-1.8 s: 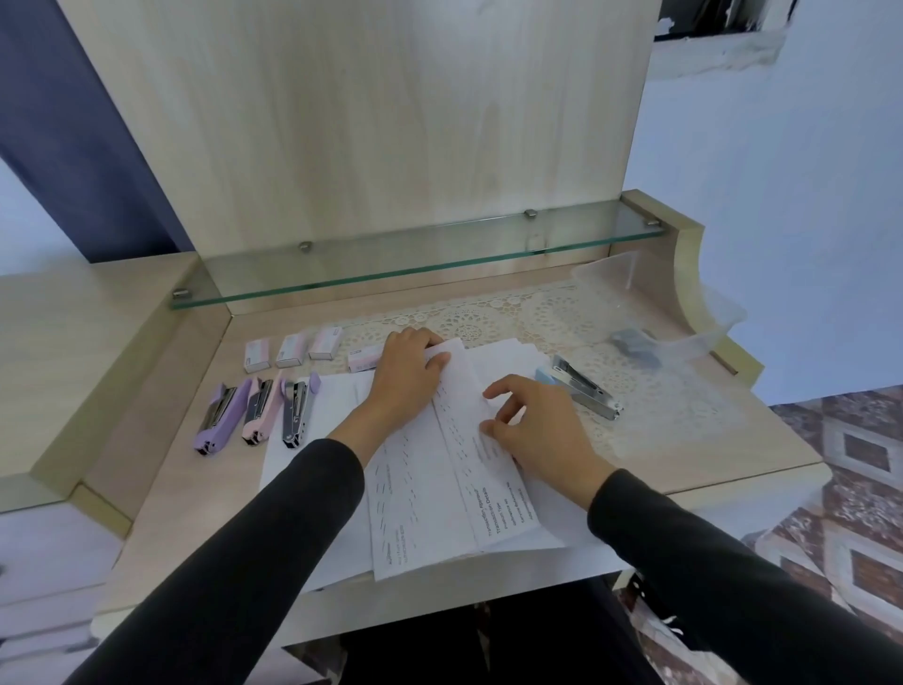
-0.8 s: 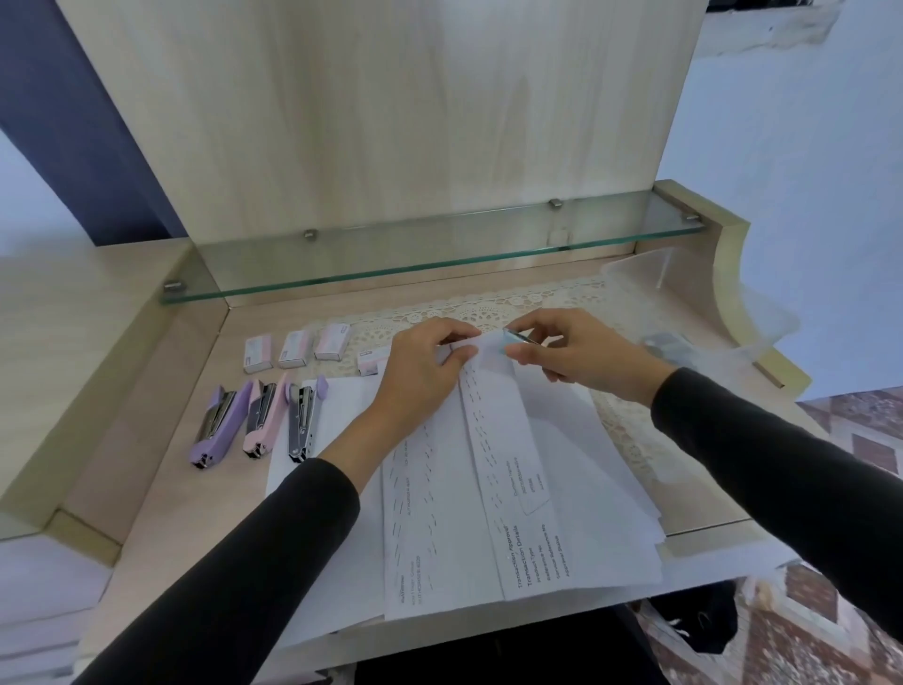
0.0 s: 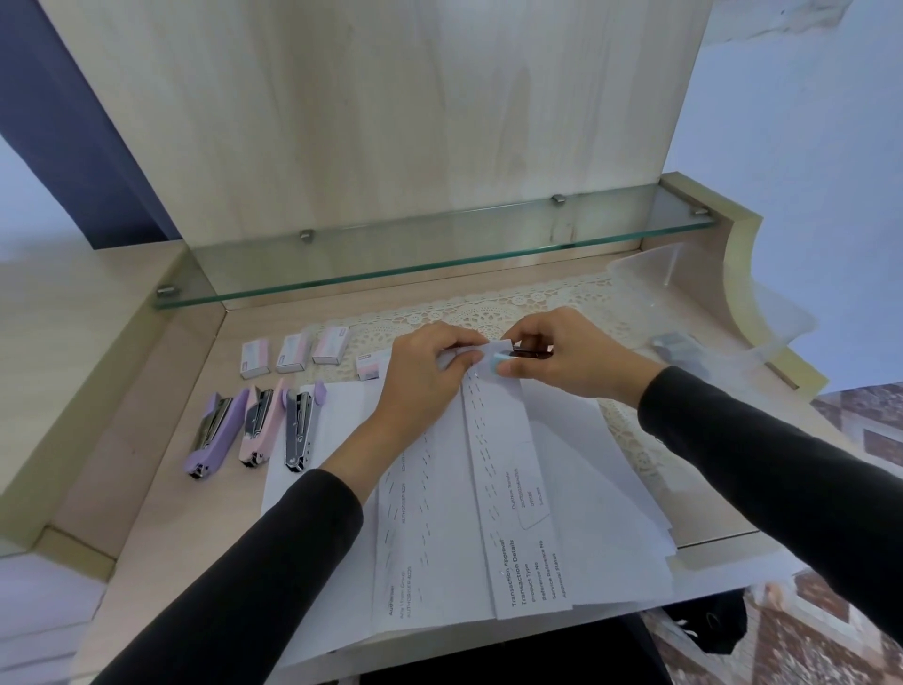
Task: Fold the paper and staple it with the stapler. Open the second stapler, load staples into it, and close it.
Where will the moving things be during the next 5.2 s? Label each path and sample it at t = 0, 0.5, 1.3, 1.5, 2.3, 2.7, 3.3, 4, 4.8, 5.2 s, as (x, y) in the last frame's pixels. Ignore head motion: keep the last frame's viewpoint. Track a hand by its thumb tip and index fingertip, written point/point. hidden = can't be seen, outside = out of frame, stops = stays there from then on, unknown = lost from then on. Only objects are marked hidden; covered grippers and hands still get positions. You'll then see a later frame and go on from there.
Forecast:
blue-tipped metal stapler: (525, 354) (525, 357) (524, 364) (526, 359) (527, 359) (590, 339) (574, 344) (604, 360) stops
lilac-tipped metal stapler: (302, 427) (302, 427) (302, 427) (302, 427) (302, 427) (302, 427) (302, 427) (303, 430) (357, 386) (446, 407)
left hand: (471, 347)/(476, 333) (473, 349)/(480, 335) (466, 349)/(475, 334) (463, 348)/(473, 333) (471, 351)/(478, 337) (470, 355)/(477, 341) (453, 354)/(459, 346) (284, 396)/(272, 440) (371, 407)/(348, 382) (466, 423)/(451, 410)
right hand: (490, 361)/(499, 358) (488, 365)/(507, 364) (488, 373)/(501, 359) (492, 368)/(501, 352) (493, 364)/(507, 358) (564, 336)/(577, 343) (568, 343)/(574, 314) (486, 445)/(474, 421) (483, 439)/(469, 407) (456, 410)/(450, 401)

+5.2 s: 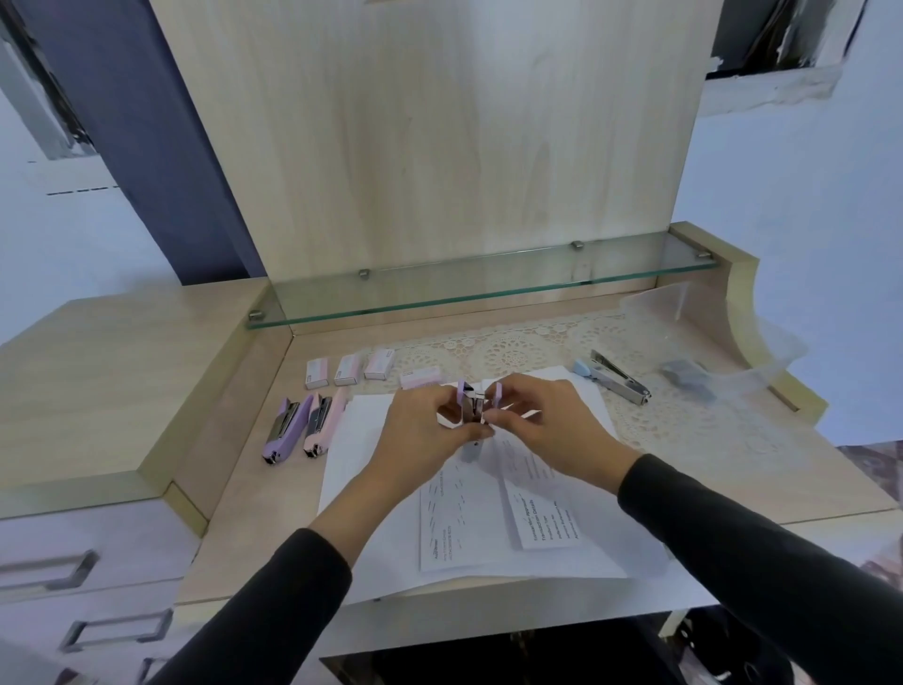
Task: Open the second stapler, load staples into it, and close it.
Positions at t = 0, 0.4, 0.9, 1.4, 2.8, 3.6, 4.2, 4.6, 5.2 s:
lilac-tipped metal stapler: (476, 410) (488, 414) (483, 418) (480, 431) (499, 440) (483, 439) (477, 443) stops
left hand: (492, 422)/(480, 412) (500, 409)/(498, 384) (483, 399)/(477, 391) (450, 423)/(449, 405) (473, 449)/(503, 425) (489, 444)/(479, 424) (467, 445)/(466, 434) stops
right hand: (484, 411)/(479, 404) (494, 399)/(489, 394) (498, 398)/(499, 401) (529, 421)/(524, 413) (537, 437)/(535, 429) (535, 442)/(536, 433) (543, 444)/(525, 437) (511, 444)/(502, 434) (503, 428)/(505, 430)

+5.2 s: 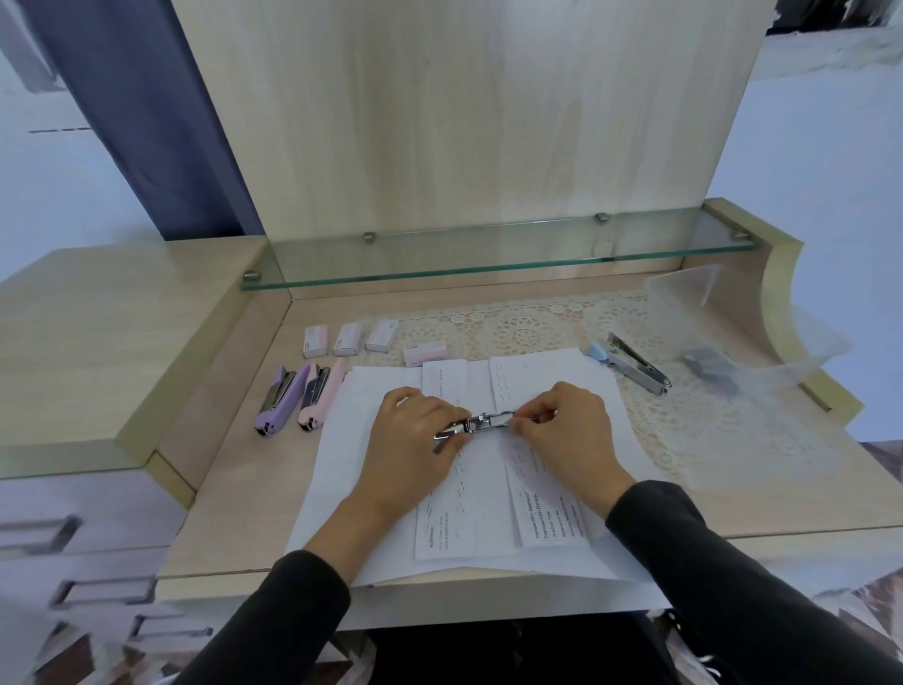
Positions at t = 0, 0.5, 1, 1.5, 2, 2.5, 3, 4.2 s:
short strip of staples: hidden hidden (535, 412) (667, 297) (728, 330) hidden hidden hidden
left hand: (471, 426)/(467, 421) (469, 428)/(467, 420) (467, 436)/(466, 418) (470, 426)/(466, 420) (471, 427)/(465, 420) (476, 428)/(471, 413) (423, 349)/(414, 329) (419, 358)/(410, 335)
right hand: (511, 411)/(513, 414) (492, 412)/(495, 419) (529, 403)/(535, 410) (663, 292)/(663, 279) (738, 327)/(730, 324) (638, 316)/(630, 312) (462, 346)/(452, 334) (451, 339)/(455, 341)

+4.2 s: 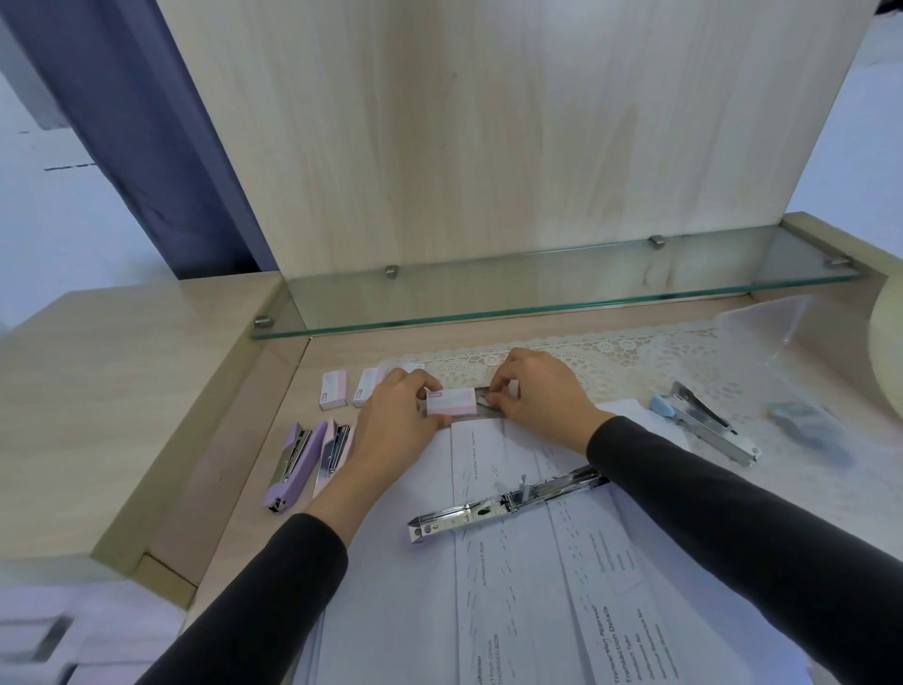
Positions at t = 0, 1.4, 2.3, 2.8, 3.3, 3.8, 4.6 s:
lilac-tipped metal stapler: (508, 504) (508, 504) (508, 504) (508, 504) (508, 504) (519, 490) (532, 506)
strip of staples: hidden (528, 379) (496, 382) (507, 374) (584, 366) (598, 413) (558, 501)
left hand: (450, 411)/(438, 384) (449, 409)/(434, 382) (462, 406)/(453, 377) (464, 405)/(452, 378) (453, 396)/(458, 376) (538, 500)/(516, 467) (520, 521)/(515, 508)
right hand: (486, 390)/(490, 390) (538, 373)/(518, 383) (492, 392)/(489, 387) (510, 382)/(502, 372) (581, 380)/(574, 368) (603, 415)/(593, 412) (551, 498)/(542, 486)

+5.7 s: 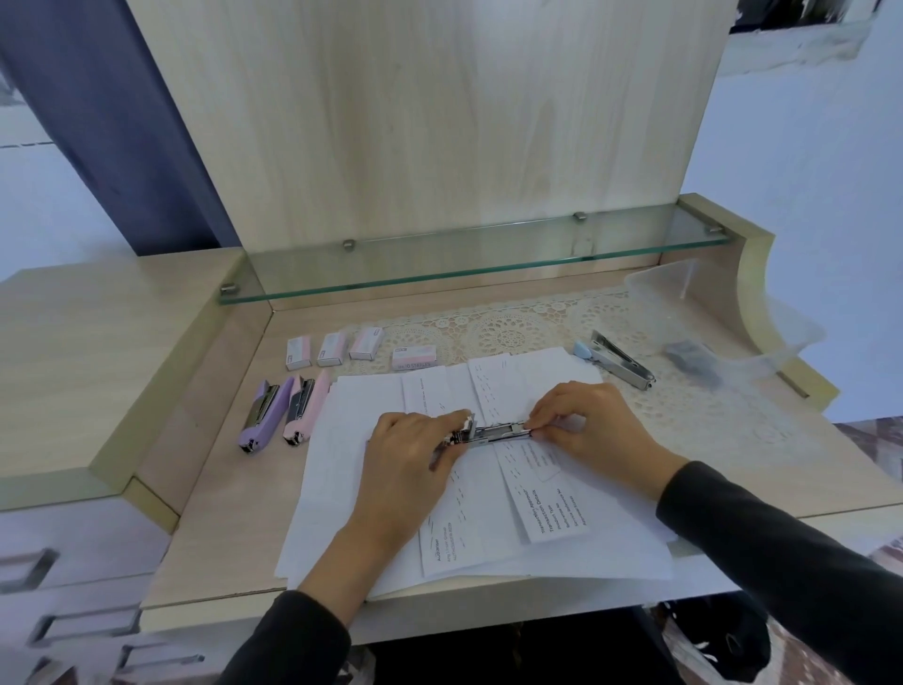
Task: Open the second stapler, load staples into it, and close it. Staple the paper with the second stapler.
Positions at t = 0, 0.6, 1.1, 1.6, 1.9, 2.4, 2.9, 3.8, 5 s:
folded printed paper: (487, 466) (487, 466) (487, 466) (487, 466) (487, 466) (487, 466) (487, 466) (482, 469) (464, 484)
lilac-tipped metal stapler: (473, 434) (484, 435) (458, 440) (456, 425) (460, 426) (491, 413) (501, 416) (589, 384) (521, 361)
left hand: (463, 444)/(462, 412) (451, 447)/(491, 429) (413, 453)/(413, 421) (421, 426)/(427, 406) (444, 438)/(451, 413) (461, 392)/(466, 374) (487, 425)/(488, 385) (498, 367)/(481, 342) (462, 348)/(488, 338)
right hand: (536, 433)/(525, 428) (532, 434)/(525, 431) (519, 433)/(519, 419) (488, 414)/(490, 395) (457, 417)/(441, 380) (475, 436)/(488, 422) (475, 444)/(494, 414) (559, 353)/(551, 369) (492, 358)/(491, 354)

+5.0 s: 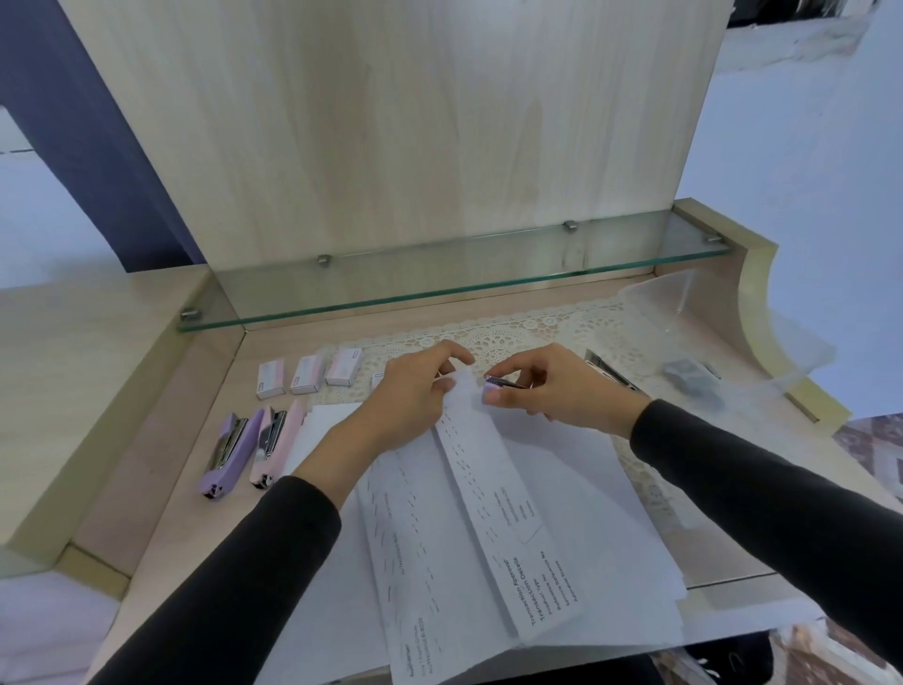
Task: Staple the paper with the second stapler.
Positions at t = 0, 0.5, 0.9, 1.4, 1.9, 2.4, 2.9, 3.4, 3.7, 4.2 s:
folded printed paper: (451, 523) (443, 523) (433, 525) (430, 529) (442, 538) (452, 530) (466, 525) (462, 531) (453, 530) (452, 531)
lilac-tipped metal stapler: (511, 387) (520, 408) (527, 413) (527, 417) (538, 423) (525, 411) (529, 404) (532, 404) stops
left hand: (446, 374)/(474, 363) (455, 374)/(468, 354) (459, 372)/(470, 355) (463, 372)/(472, 361) (478, 377)/(487, 363) (459, 377)/(456, 380) (467, 365)/(473, 356) (475, 371)/(476, 364) (463, 373)/(466, 364) (462, 373)/(464, 359)
right hand: (478, 389)/(478, 381) (478, 397)/(482, 394) (480, 394)/(483, 410) (481, 401)/(485, 412) (487, 402)/(504, 431) (487, 412)/(503, 416) (487, 405)/(534, 409) (488, 404)/(537, 410) (492, 417)/(526, 418) (491, 416)/(519, 416)

